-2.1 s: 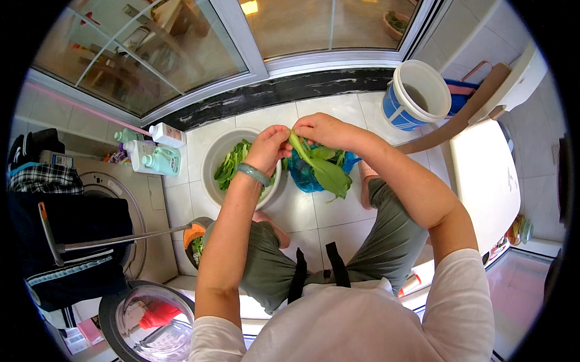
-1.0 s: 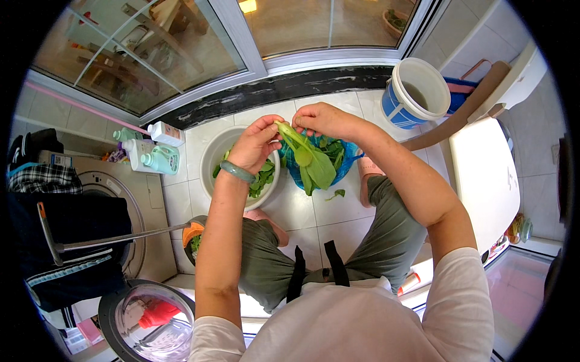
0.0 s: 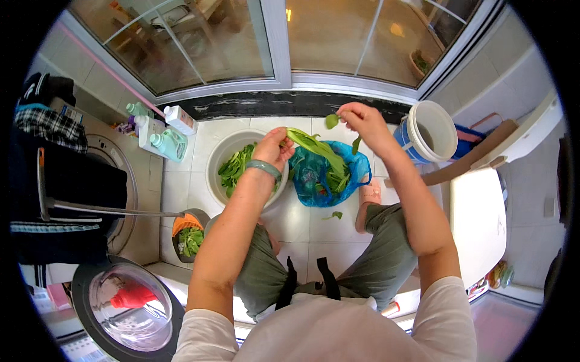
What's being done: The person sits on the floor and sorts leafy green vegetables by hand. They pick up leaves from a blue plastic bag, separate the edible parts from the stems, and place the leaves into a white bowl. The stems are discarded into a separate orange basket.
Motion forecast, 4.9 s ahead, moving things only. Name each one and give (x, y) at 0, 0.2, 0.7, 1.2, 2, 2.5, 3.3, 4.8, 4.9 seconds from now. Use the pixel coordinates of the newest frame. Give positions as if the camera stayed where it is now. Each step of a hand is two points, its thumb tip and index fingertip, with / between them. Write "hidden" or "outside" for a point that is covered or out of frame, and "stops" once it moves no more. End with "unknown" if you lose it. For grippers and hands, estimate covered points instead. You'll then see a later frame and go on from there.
leafy green stalk with thick pale stem: (319, 152) (309, 142) (329, 142) (335, 163) (341, 168) (337, 173) (337, 164) (343, 170) (345, 170)
left hand: (283, 129)/(286, 129) (295, 133)/(300, 132) (303, 129)/(307, 131) (315, 132)/(315, 137) (312, 129)/(309, 139) (314, 134)/(313, 143) (307, 129)/(307, 133) (314, 149)/(312, 142) (313, 150)/(313, 143)
right hand: (344, 115)/(339, 115) (316, 138)/(311, 135) (328, 123)/(323, 120) (322, 135)/(322, 136) (319, 136)/(317, 142) (318, 143)/(319, 149) (315, 133)/(314, 145) (316, 151)/(317, 155) (317, 150)/(315, 156)

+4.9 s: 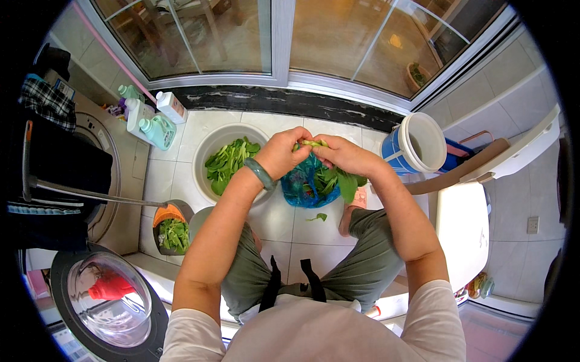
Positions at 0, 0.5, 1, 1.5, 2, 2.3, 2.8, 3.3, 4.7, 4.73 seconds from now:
leafy green stalk with thick pale stem: (339, 172) (335, 170) (336, 169) (351, 133) (189, 139) (209, 157) hidden hidden hidden hidden
left hand: (309, 149)/(309, 142) (306, 136)/(309, 136) (291, 123)/(297, 125) (299, 118)/(297, 123) (334, 112)/(338, 118) (323, 110)/(328, 119) (294, 102)/(295, 105) (181, 213)/(183, 212) (286, 196)/(289, 177) (287, 196)/(290, 177)
right hand: (313, 149)/(310, 155) (312, 142)/(315, 152) (315, 137)/(316, 136) (349, 106)/(345, 100) (164, 114)/(157, 107) (201, 116)/(201, 99) (342, 76)/(342, 68) (377, 138)/(374, 136) (321, 186)/(321, 184) (321, 187)/(322, 186)

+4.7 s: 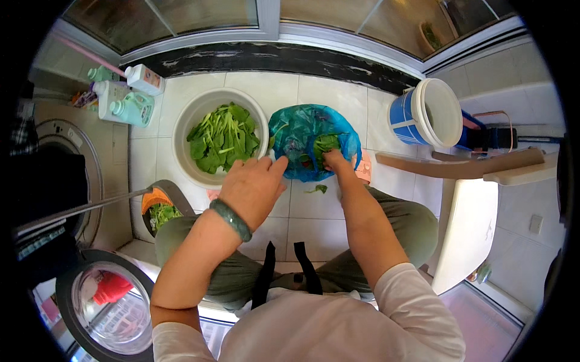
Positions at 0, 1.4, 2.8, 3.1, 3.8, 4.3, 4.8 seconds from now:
small leafy green stalk: (326, 145) (341, 116) (316, 136) (306, 145) (302, 139) (313, 125) (300, 128)
left hand: (278, 188)/(282, 163) (309, 129)/(303, 117) (288, 99)/(289, 99) (292, 107)/(296, 106) (281, 97)/(276, 102) (297, 117)/(300, 111) (292, 132)/(294, 123)
right hand: (321, 153)/(322, 151) (343, 98)/(348, 95) (346, 84)/(336, 84) (363, 77)/(353, 74) (319, 105)/(308, 113) (305, 132)/(307, 127) (306, 136)/(310, 131)

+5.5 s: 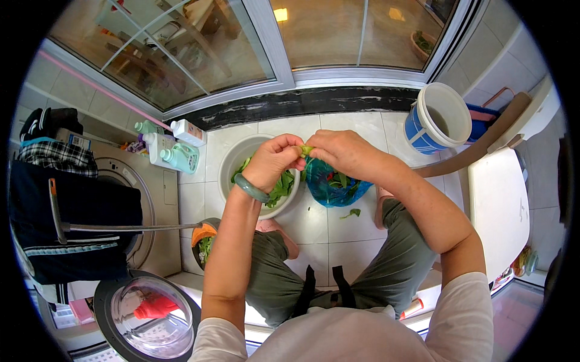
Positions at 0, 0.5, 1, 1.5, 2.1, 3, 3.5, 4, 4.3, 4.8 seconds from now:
small leafy green stalk: (308, 150) (310, 140) (342, 148) (279, 179) hidden hidden hidden hidden hidden hidden
bunch of loose leafy greens: hidden hidden (340, 179) (340, 179) (340, 179) (347, 174) (338, 175) (314, 166) (325, 178) (310, 188)
left hand: (299, 149)/(304, 147) (276, 145)/(281, 144) (268, 123)/(277, 120) (240, 116)/(246, 114) (208, 137)/(214, 131) (232, 137)/(241, 131) (228, 134)/(235, 130) (229, 134)/(237, 129) (229, 135)/(238, 129) (234, 135)/(242, 130)
right hand: (315, 154)/(312, 150) (318, 141)/(315, 135) (337, 115)/(331, 119) (265, 136)/(269, 133) (356, 165)/(355, 166) (354, 178)/(356, 172) (353, 156)/(356, 155) (329, 146)/(334, 148) (344, 163)/(347, 157) (358, 192)/(353, 190)

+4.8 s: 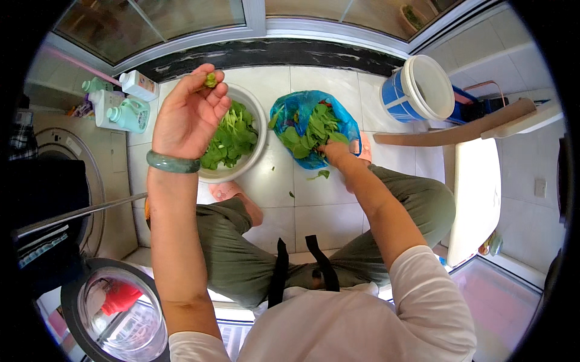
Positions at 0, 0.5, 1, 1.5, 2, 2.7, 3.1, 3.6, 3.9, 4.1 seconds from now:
green stalk with broad leaves: (333, 140) (336, 137) (347, 135) (349, 141) (351, 141) (355, 116) (344, 134) (345, 140) (342, 137) (338, 140)
left hand: (199, 75)/(210, 68) (237, 71)/(245, 67) (314, 71)/(318, 87) (321, 87)/(323, 95) (317, 92)/(320, 101) (308, 84)/(306, 101) (316, 90)/(312, 105) (313, 118)/(306, 128) (310, 106)/(307, 117) (314, 107)/(311, 116)
right hand: (329, 153)/(322, 150) (330, 130)/(332, 127) (340, 106)/(332, 111) (336, 102)/(323, 110) (331, 103)/(321, 116) (332, 84)/(318, 113) (328, 93)/(318, 114) (325, 114)/(324, 123) (327, 119)/(328, 117) (325, 120)/(324, 116)

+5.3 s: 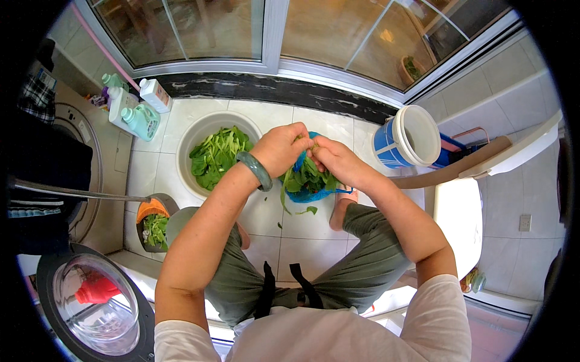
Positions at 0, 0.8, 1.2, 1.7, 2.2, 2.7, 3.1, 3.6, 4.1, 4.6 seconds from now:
green stalk with broad leaves: (314, 170) (336, 176) (322, 162) (307, 168) (295, 168) (232, 156) (213, 157) hidden hidden hidden
left hand: (308, 141)/(304, 145) (297, 105)/(305, 114) (191, 80)/(201, 83) (149, 233)/(152, 229) (128, 187)/(137, 178) (224, 94)/(229, 88) (192, 100)/(202, 92) (228, 109)/(239, 103) (241, 112)/(251, 106) (247, 111)/(255, 105)
right hand: (315, 151)/(310, 157) (335, 131)/(331, 136) (351, 114)/(340, 110) (342, 110)/(332, 108) (329, 116)/(323, 117) (255, 122)/(255, 124) (309, 140)/(308, 141) (312, 164)/(321, 158) (309, 175)/(313, 170) (333, 166)/(336, 163)

